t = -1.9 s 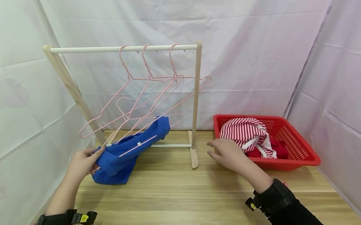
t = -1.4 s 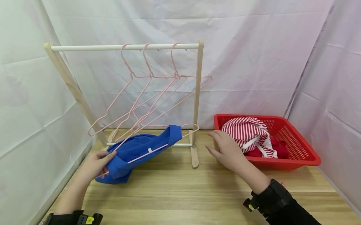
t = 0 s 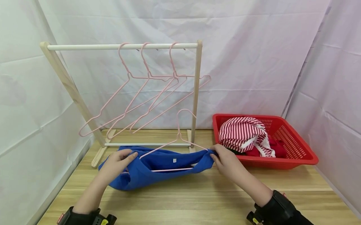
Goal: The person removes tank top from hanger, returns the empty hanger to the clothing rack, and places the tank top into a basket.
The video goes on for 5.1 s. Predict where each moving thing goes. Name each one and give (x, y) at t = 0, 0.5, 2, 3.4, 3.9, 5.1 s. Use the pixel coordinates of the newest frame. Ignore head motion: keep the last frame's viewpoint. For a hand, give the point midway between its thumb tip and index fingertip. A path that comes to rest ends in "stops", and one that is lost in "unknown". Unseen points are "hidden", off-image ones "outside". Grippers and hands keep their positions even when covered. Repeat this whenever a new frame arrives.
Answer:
pink wire hanger: (178, 148) (181, 147) (196, 151) (177, 145) (168, 145) (147, 127)
left hand: (133, 161) (132, 159) (138, 151) (125, 162) (116, 163) (96, 161)
right hand: (211, 154) (210, 150) (206, 148) (208, 149) (208, 150) (213, 153)

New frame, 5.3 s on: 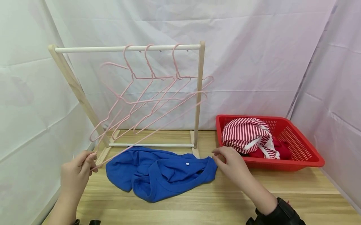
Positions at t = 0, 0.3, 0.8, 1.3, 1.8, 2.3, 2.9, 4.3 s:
pink wire hanger: (131, 112) (113, 110) (89, 109) (83, 111) (85, 96) (106, 85) (121, 85) (119, 90)
left hand: (94, 156) (84, 155) (71, 159) (67, 162) (72, 147) (80, 128) (89, 120) (85, 120)
right hand: (213, 156) (208, 159) (205, 162) (205, 162) (203, 158) (203, 157) (203, 158) (197, 154)

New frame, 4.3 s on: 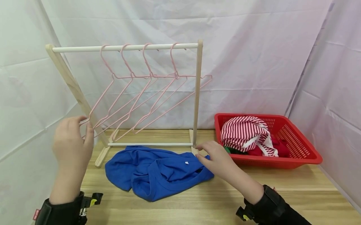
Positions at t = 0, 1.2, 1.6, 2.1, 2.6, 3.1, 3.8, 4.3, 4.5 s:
blue tank top: (157, 172) (157, 172) (157, 172) (158, 172) (160, 173) (165, 172) (185, 165) (199, 159) (202, 154)
left hand: (83, 120) (119, 145) (128, 153) (138, 162) (145, 166) (146, 168) (150, 177) (163, 174) (166, 171)
right hand: (196, 153) (177, 175) (175, 182) (178, 182) (186, 180) (194, 171) (210, 153) (222, 138) (223, 133)

